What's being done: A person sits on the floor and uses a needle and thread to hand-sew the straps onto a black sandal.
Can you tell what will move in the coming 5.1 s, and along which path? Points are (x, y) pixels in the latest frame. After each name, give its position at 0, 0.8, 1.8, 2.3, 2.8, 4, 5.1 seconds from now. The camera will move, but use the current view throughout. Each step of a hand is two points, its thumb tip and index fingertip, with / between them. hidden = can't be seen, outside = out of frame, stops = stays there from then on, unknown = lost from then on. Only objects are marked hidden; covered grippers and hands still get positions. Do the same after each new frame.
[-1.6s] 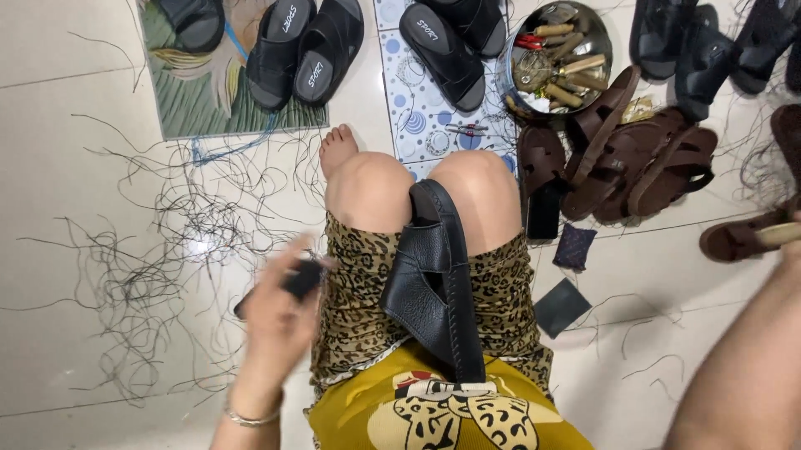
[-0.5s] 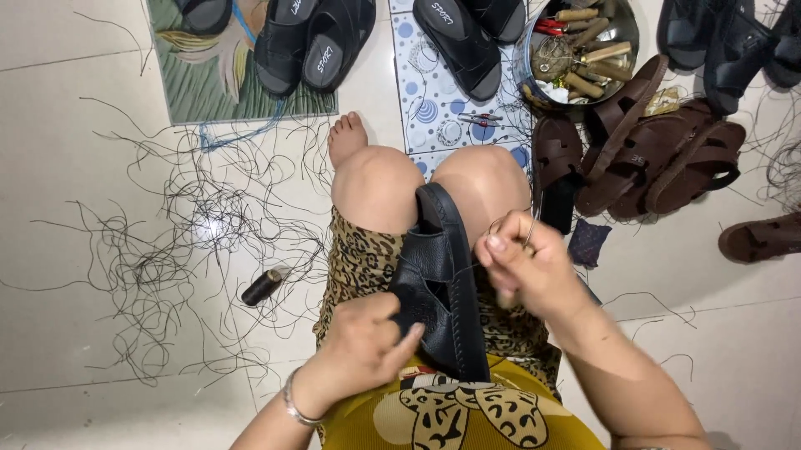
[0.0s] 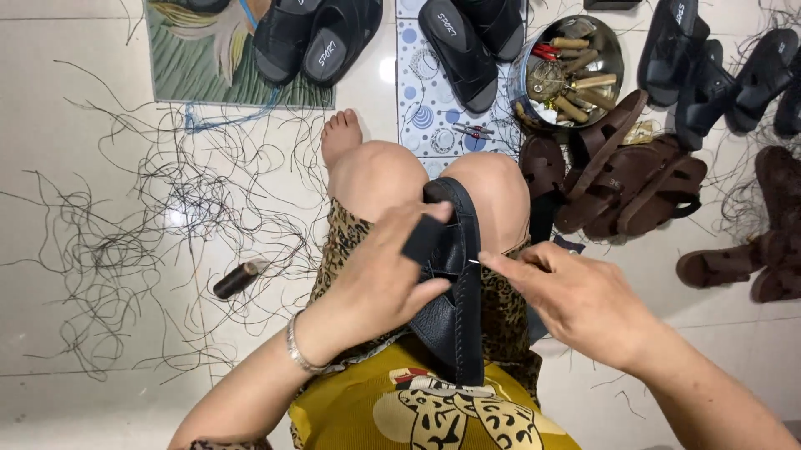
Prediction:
wooden-handled sewing awl: (507, 266) hidden hidden hidden (564, 275) hidden (531, 263)
strand of black sewing thread: hidden hidden (442, 262) (482, 258) (525, 255) hidden (529, 224)
left hand: (441, 281)/(437, 209) (458, 271)/(467, 218) (449, 295)/(427, 252) (451, 295)/(422, 232) (398, 276)/(377, 226) (365, 279)/(368, 259) (401, 300)/(378, 328)
right hand: (528, 285)/(490, 254) (494, 275)/(479, 243) (501, 247)/(497, 250) (519, 274)/(507, 266) (545, 291)/(534, 272) unknown

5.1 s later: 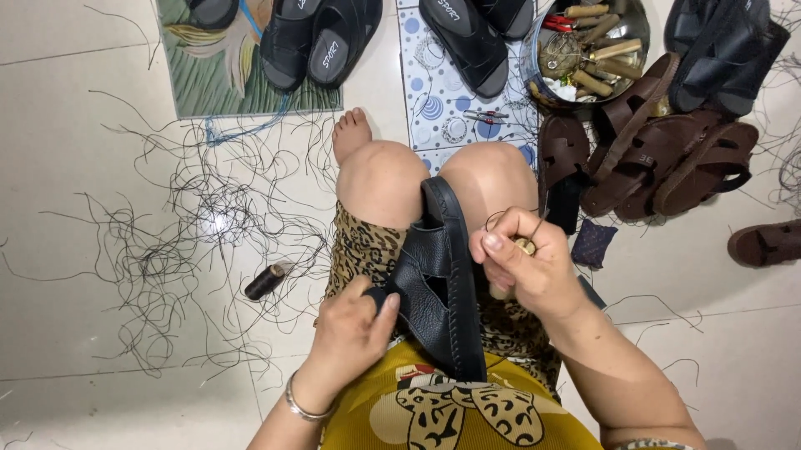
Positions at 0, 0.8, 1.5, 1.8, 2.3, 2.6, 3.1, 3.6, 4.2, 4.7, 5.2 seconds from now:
wooden-handled sewing awl: (513, 260) (507, 264) (500, 259) hidden hidden hidden hidden hidden (542, 275) hidden hidden
strand of black sewing thread: (513, 219) (510, 226) (512, 225) (521, 216) (471, 221) (443, 223) (399, 227) (436, 247) (488, 275) (520, 237) (507, 255)
left hand: (390, 301)/(367, 330) (449, 310)/(442, 209) (465, 294)/(460, 204) (468, 301)/(459, 210) (425, 357)/(419, 359) (439, 352)/(440, 345) (417, 272)/(410, 280) (428, 282)/(408, 225) (419, 290)/(410, 298) (396, 291)/(404, 266) (352, 299)/(360, 285)
right hand: (492, 240)/(495, 249) (527, 285)/(480, 256) (531, 283)/(484, 240) (506, 272)/(496, 257) (492, 268)/(501, 260) (482, 257)/(489, 246) (464, 236)/(456, 233) (484, 262)/(458, 236) (514, 287)/(506, 292) (510, 248)/(502, 235) unknown

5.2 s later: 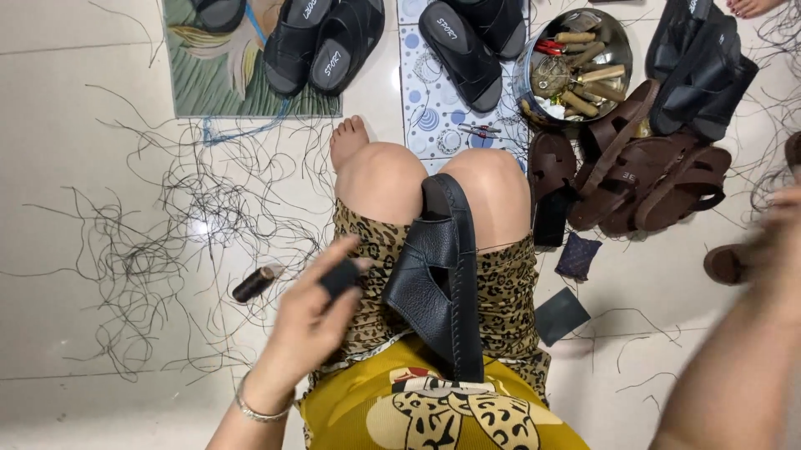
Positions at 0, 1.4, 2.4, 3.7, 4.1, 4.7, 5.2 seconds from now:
black leather sandal: (439, 279) (439, 279) (456, 278) (432, 252) (442, 254) stops
strand of black sewing thread: (501, 250) (492, 213) (495, 197) (497, 187) (516, 206) stops
left hand: (348, 294)/(356, 281) (359, 276)/(314, 218) (455, 246)/(447, 207) (423, 241)/(415, 202) (432, 224)/(421, 219) (428, 210)/(426, 226) (435, 211)/(423, 241)

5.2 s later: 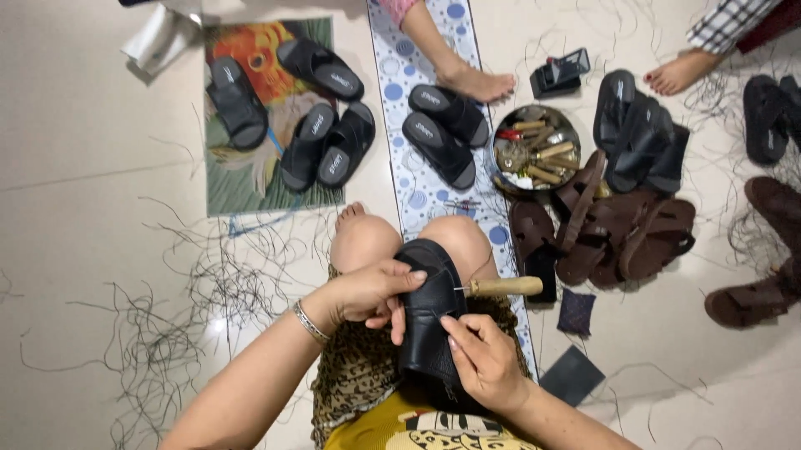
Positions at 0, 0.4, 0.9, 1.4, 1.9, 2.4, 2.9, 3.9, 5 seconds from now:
black leather sandal: (432, 319) (432, 315) (432, 309) (431, 306) (439, 294) (413, 300) (408, 308) (410, 306) (403, 286)
wooden-handled sewing awl: (498, 288) (498, 288) (498, 288) (498, 288) (498, 288) (498, 288) (438, 279) (476, 295) hidden
strand of black sewing thread: (482, 262) (482, 262) (482, 254) hidden hidden hidden hidden (353, 253) (361, 280)
left hand: (418, 274)/(410, 302) (413, 270)/(414, 288) (411, 264)/(411, 263) (402, 259)/(400, 255) (280, 269)/(273, 277) (365, 279)/(368, 267) (388, 281)/(397, 270) (397, 287)/(389, 281) (345, 257)/(329, 265)
right hand: (454, 342)/(444, 320) (449, 332)/(440, 319) (456, 321)/(471, 297) (448, 305)/(458, 277) (471, 293)/(484, 275) (466, 318)/(461, 298) (467, 314)/(458, 289) (487, 329)/(480, 317) (636, 271)/(635, 258)

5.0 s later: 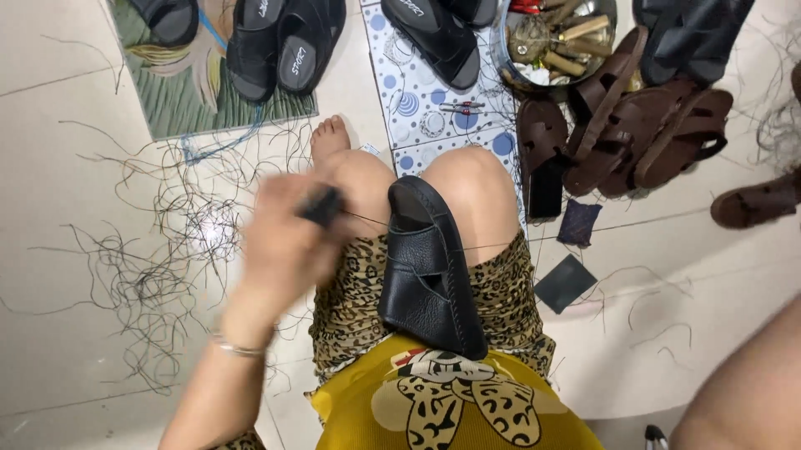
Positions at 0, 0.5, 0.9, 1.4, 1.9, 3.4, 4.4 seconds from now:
black leather sandal: (428, 273) (428, 273) (428, 273) (428, 273) (434, 278) (414, 276) (414, 281)
wooden-handled sewing awl: hidden (519, 274) (516, 252) (505, 256) (495, 260) hidden hidden
strand of black sewing thread: (365, 220) (479, 204) (480, 191) (489, 245) (495, 243) hidden hidden
left hand: (342, 210)/(323, 222) (288, 201)/(321, 238) (271, 181)/(284, 226) (358, 227)/(351, 203) (422, 250)/(437, 218) (396, 249)/(387, 242) (412, 271)/(418, 268)
right hand: (712, 188)/(716, 171) (486, 288)/(486, 292) (491, 250)/(491, 267) (583, 244)/(553, 208) (504, 283)/(464, 264) (480, 272)/(470, 256) (493, 299)/(484, 276)

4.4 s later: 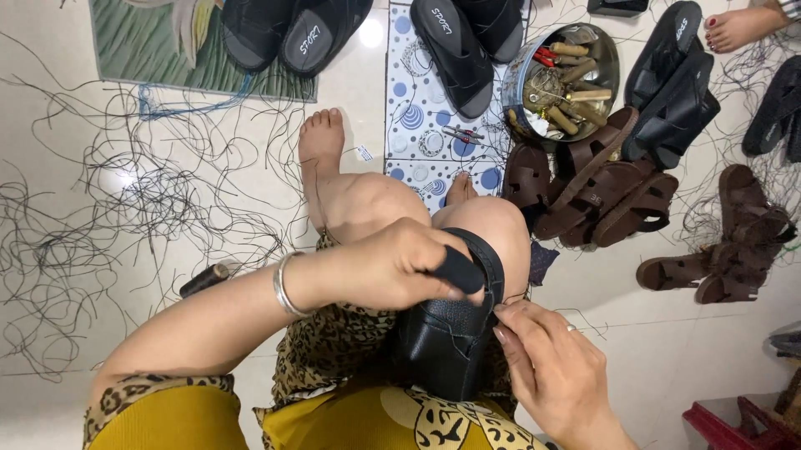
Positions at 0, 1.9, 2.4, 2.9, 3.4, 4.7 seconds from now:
black leather sandal: (451, 312) (473, 294) (473, 294) (473, 294) (480, 297) (466, 310)
wooden-handled sewing awl: hidden hidden (525, 303) (543, 274) (522, 284) (506, 292)
strand of black sewing thread: hidden (407, 219) (414, 222) (532, 221) (537, 251) (544, 255)
left hand: (450, 302)/(459, 300) (397, 214)/(390, 224) (274, 91)/(359, 141) (186, 88)/(207, 126) (478, 312)/(493, 235) (448, 309)/(458, 299)
right hand: (504, 333)/(503, 311) (645, 211)/(656, 207) (495, 300)/(491, 292) (516, 267)/(514, 279) (536, 309)/(502, 275) (504, 301)/(512, 278)

